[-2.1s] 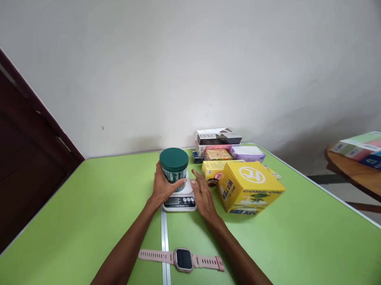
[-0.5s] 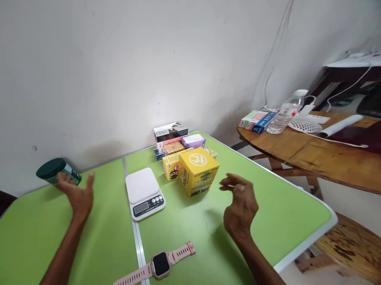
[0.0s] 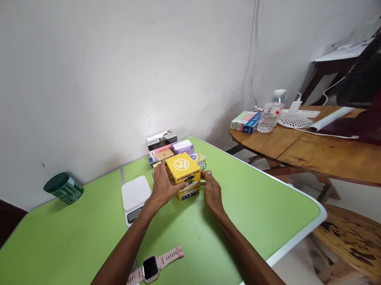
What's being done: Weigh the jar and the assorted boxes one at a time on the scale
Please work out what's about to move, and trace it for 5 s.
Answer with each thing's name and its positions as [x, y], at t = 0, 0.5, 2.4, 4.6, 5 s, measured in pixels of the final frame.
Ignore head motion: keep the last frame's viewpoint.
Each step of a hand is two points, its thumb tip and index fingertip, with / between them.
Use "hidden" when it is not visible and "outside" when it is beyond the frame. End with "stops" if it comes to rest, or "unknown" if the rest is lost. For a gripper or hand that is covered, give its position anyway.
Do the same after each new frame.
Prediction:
yellow cube box: [184, 176] [175, 177] [86, 178] stops
left hand: [188, 184]/[168, 158] [177, 187]/[158, 162] [117, 203]/[121, 193] [98, 201]/[92, 195] [89, 199]/[87, 194]
right hand: [209, 171]/[195, 171] [217, 169]/[197, 173] [149, 188]/[145, 188] unknown

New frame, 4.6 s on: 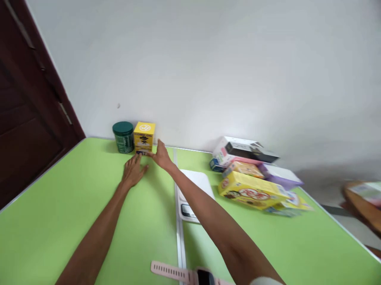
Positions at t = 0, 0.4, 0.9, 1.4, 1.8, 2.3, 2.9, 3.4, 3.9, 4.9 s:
flat yellow snack box: [252, 192] [252, 192] [252, 188] [253, 179] [206, 179] [205, 178] [205, 178] [179, 165] [114, 160] [115, 148]
left hand: [147, 165]/[142, 154] [148, 162]/[143, 154] [253, 195]/[241, 168] [246, 184]/[239, 170] [203, 183]/[194, 168] [170, 177]/[166, 174] [189, 192]/[175, 170] [175, 176]/[160, 160] [116, 167]/[103, 161] [115, 166]/[100, 159]

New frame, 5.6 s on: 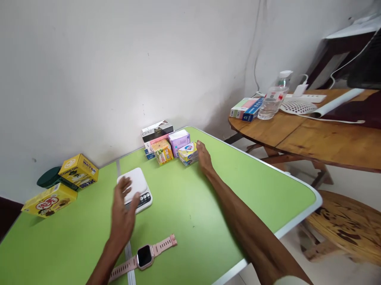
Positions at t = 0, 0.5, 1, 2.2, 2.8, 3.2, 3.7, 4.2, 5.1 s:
white and yellow soap box: [188, 154] [183, 165] [186, 172] [126, 182] [129, 182] [129, 182] [129, 181] [89, 198] [83, 190]
right hand: [200, 142]/[195, 142] [188, 159]/[185, 156] [189, 179]/[187, 164] [129, 186]/[129, 171] [153, 171]/[153, 170] [138, 182]/[144, 166] [131, 190]/[130, 175] [96, 200]/[93, 189] [93, 192]/[91, 177]

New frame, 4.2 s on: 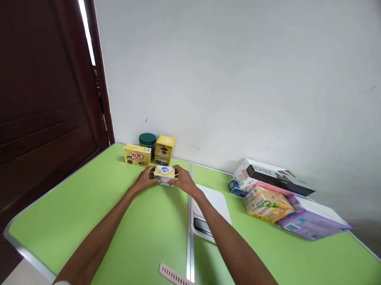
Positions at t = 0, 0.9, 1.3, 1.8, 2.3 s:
white and yellow soap box: [165, 175] [159, 162] stops
left hand: [162, 182]/[159, 168] [161, 178]/[158, 169] [162, 177]/[157, 170] [252, 206]/[246, 179] [285, 230]/[278, 195]
right hand: [169, 182]/[171, 170] [171, 174]/[178, 160] [286, 215]/[298, 212] [287, 218]/[283, 214] [285, 216]/[272, 210]

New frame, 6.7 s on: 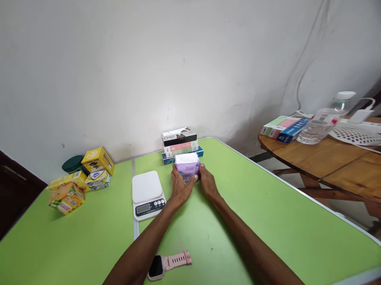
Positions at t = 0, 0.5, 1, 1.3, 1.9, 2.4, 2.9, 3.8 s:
purple and white pack: [187, 167] [142, 178] stops
left hand: [198, 176]/[175, 162] [148, 187]/[136, 176] [114, 190]/[113, 184] [113, 192]/[114, 187] [113, 193]/[116, 190] [117, 203]/[115, 199] [127, 207]/[119, 198] [151, 187]/[125, 181]
right hand: [202, 165]/[193, 171] [152, 182]/[151, 171] [170, 174]/[168, 171] [170, 176]/[167, 174] [172, 178]/[168, 177] [172, 190]/[169, 189] [172, 197]/[171, 195] [143, 187]/[145, 176]

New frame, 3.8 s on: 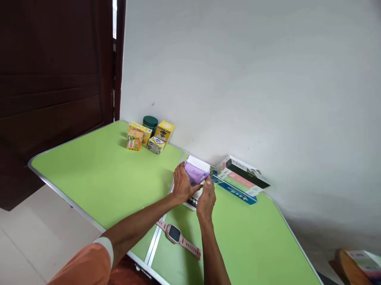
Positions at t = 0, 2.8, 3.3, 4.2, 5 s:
purple and white pack: [196, 171] [153, 144] stops
long black and white box: [247, 173] [255, 173] [266, 173] [190, 177] [194, 179]
left hand: [202, 183]/[185, 161] [253, 162]/[237, 155] [261, 157]/[239, 148] [171, 158]/[167, 154] [180, 175]/[176, 163]
right hand: [209, 180]/[205, 171] [285, 191]/[275, 185] [300, 186]/[289, 177] [224, 192]/[216, 186] [211, 193]/[209, 184]

